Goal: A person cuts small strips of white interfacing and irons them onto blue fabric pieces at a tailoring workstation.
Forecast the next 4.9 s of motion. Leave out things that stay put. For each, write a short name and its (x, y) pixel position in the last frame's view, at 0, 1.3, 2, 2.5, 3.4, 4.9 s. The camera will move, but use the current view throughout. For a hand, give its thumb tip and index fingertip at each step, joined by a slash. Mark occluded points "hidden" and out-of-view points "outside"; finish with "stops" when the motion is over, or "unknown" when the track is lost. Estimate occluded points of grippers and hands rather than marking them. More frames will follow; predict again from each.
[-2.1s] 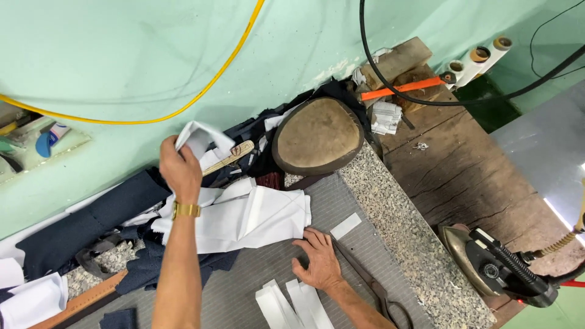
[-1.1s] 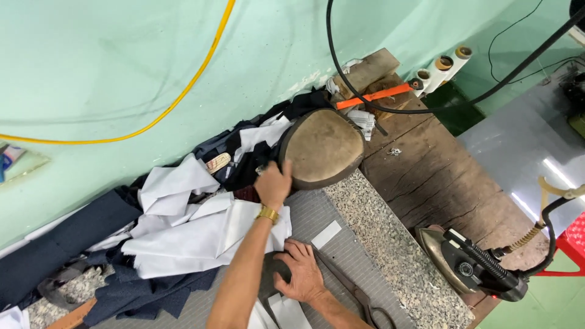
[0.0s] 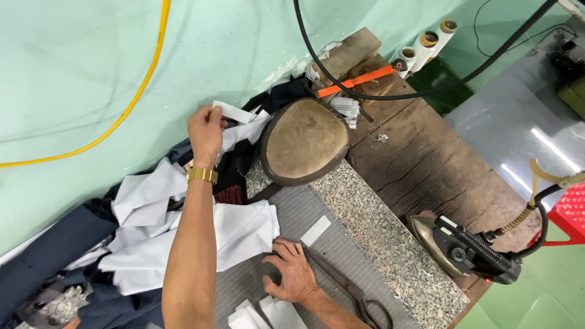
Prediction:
large white cloth: (206, 242) (192, 227) (184, 174) (196, 179) stops
large navy fabric offcut: (123, 309) (123, 309) (123, 309) (155, 276) (158, 233) (158, 233)
short white interfacing strip: (232, 112) (327, 238) stops
stacked white interfacing strip: (243, 319) (243, 319) (243, 319) (243, 319) (243, 319) outside
left hand: (217, 107)/(225, 113) (216, 226)/(210, 208) (207, 178)/(183, 156) (182, 259)/(186, 241) outside outside
right hand: (266, 279)/(264, 260) (263, 277)/(262, 263) (263, 277)/(263, 263) (262, 276)/(263, 262) (356, 319)/(360, 297) outside/(363, 309)

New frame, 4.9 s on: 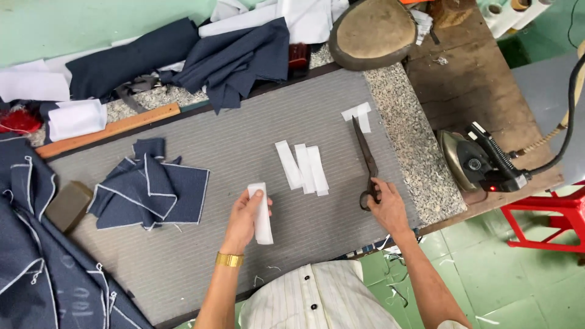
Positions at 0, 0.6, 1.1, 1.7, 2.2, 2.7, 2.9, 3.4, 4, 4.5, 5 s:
large tailor's scissors: (369, 164) (368, 182) (323, 187) (324, 175) (329, 171) (320, 192) (321, 230) (324, 248) (321, 245) (344, 188) (344, 143)
stacked white interfacing strip: (261, 214) (267, 213) (277, 222) (291, 223) (293, 223) (270, 210) (256, 208) (258, 204) (263, 213) (265, 203) (257, 204)
left hand: (263, 191)/(266, 192) (271, 194)/(273, 191) (283, 208)/(284, 212) (297, 212)/(296, 218) (302, 217)/(299, 219) (271, 196)/(275, 197) (255, 193)/(262, 196) (258, 193)/(264, 196) (267, 203)/(270, 207) (268, 188)/(268, 189) (256, 189)/(254, 189)
right hand: (371, 198)/(373, 180) (363, 203)/(361, 195) (321, 218)/(318, 204) (305, 205)/(315, 189) (302, 203)/(317, 189) (327, 224)/(318, 217) (361, 253)/(322, 254) (362, 259)/(325, 268) (358, 256)/(323, 267) (344, 212)/(345, 198) (347, 165)/(354, 151)

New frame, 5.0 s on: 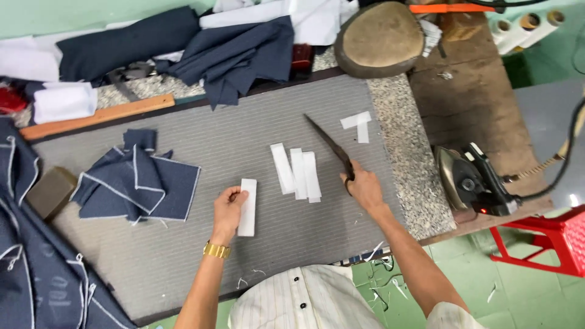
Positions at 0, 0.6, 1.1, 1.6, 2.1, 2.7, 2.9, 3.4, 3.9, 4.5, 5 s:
large tailor's scissors: (341, 154) (331, 129) stops
stacked white interfacing strip: (247, 207) (248, 223) (251, 233) (273, 191) (275, 171) stops
bunch of white interfacing strips: (297, 173) (297, 173) (282, 167) (267, 93) stops
wide blue overlocked fabric piece: (123, 183) (123, 183) (123, 183) (123, 183) (123, 183) (35, 203) outside outside outside hidden hidden
wide blue overlocked fabric piece: (176, 192) (176, 192) (176, 192) (176, 192) (176, 192) (176, 192) (176, 192) (118, 163) (26, 233) (66, 215) (66, 215)
blue fabric strip with curved end: (140, 139) (140, 139) (140, 139) (140, 139) (140, 139) (140, 139) (140, 139) (140, 139) (140, 139) (159, 140) (299, 217)
left hand: (247, 192)/(246, 191) (249, 209)/(249, 208) (249, 220)/(249, 217) (259, 186)/(257, 180) (186, 207)/(173, 199) (2, 210)/(0, 201) outside (112, 171)/(118, 167) (4, 199)/outside (152, 139)/(149, 144) (298, 225)/(299, 231)
right hand: (342, 175)/(350, 161) (286, 168)/(303, 148) (273, 155)/(276, 150) (296, 115)/(316, 97) (342, 168)/(346, 153) (289, 195)/(287, 184) (313, 206)/(313, 195) (324, 216)/(326, 204) (323, 214)/(324, 204) (320, 213)/(325, 202) (347, 220)/(341, 214)

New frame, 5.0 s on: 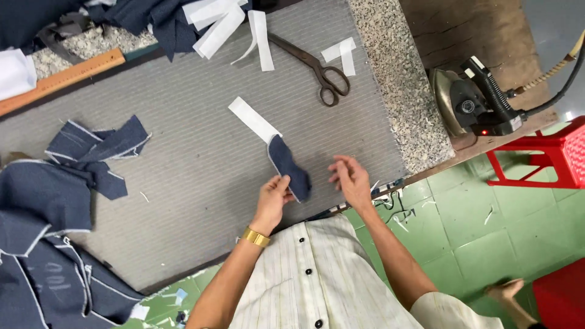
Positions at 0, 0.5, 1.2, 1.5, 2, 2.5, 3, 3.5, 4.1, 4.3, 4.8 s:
stacked white interfacing strip: (254, 121) (254, 121) (254, 121) (254, 121) (255, 120) (252, 105) stops
blue fabric strip with curved end: (289, 168) (302, 173) (296, 147) (296, 148) (295, 147) (294, 149) (295, 146) stops
narrow blue overlocked fabric strip: (122, 142) (122, 142) (122, 142) (122, 142) (122, 142) (122, 142) (122, 142) (122, 142) (122, 142) (129, 142) (164, 152)
left hand: (289, 176)/(291, 183) (313, 183)/(308, 179) (277, 164)/(277, 167) (273, 161)/(274, 165) (268, 140)/(268, 122) (270, 123)/(258, 113) (299, 180)/(286, 158) (293, 175)/(280, 149) (99, 150)/(85, 147) (119, 135)/(109, 144) (179, 147)/(176, 140)
right hand: (340, 164)/(334, 159) (317, 186)/(317, 182) (327, 146)/(329, 141) (383, 197)/(386, 199) (320, 146)/(316, 133) (311, 140)/(311, 129) (317, 134)/(319, 127) (316, 133)/(322, 117) (337, 139)/(343, 125) stops

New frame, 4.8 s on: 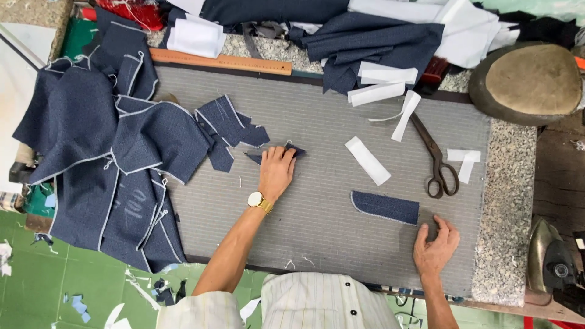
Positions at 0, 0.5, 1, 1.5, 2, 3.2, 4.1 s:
rectangular blue chalk-marked fabric piece: (220, 117) (218, 112) (215, 113) (222, 123) (336, 183) (379, 251) (379, 251)
rectangular blue chalk-marked fabric piece: hidden hidden hidden hidden (267, 147) (267, 147) (270, 160)
left hand: (294, 158)/(294, 151) (252, 121)/(226, 116) (211, 111)/(213, 116) (214, 110)/(217, 121) (362, 183)/(357, 184) (346, 249)/(347, 230) (269, 159)/(262, 164)
right hand: (425, 225)/(437, 218) (427, 226)/(436, 218) (427, 226)/(436, 220) (431, 226)/(439, 221) (434, 230)/(400, 224) (407, 256)/(412, 245) (405, 252)/(399, 244)

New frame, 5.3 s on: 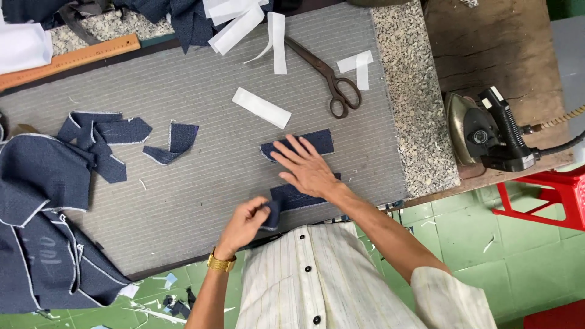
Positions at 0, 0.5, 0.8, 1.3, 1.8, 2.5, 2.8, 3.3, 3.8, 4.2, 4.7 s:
rectangular blue chalk-marked fabric piece: (269, 215) (257, 208) (263, 167) (280, 171) (291, 185) (313, 166) (303, 173) (304, 161) (305, 161) (305, 161) (301, 168)
left hand: (269, 208)/(273, 208) (249, 206)/(251, 201) (253, 172)/(251, 163) (260, 166)/(257, 154) (288, 174)/(294, 170) (296, 188)/(292, 161) (296, 175)/(298, 168) (278, 166)/(270, 155) (283, 222)/(288, 203) (291, 199)/(290, 173) (294, 212)/(287, 181)
right hand: (280, 174)/(270, 153) (275, 173)/(266, 151) (292, 184)/(284, 168) (311, 175)/(312, 176) (311, 169)/(304, 146) (325, 152)/(326, 148) (313, 167)/(314, 160) (331, 152)/(337, 143) (329, 196)/(360, 162) (320, 188)/(330, 161) (318, 196)/(324, 170)

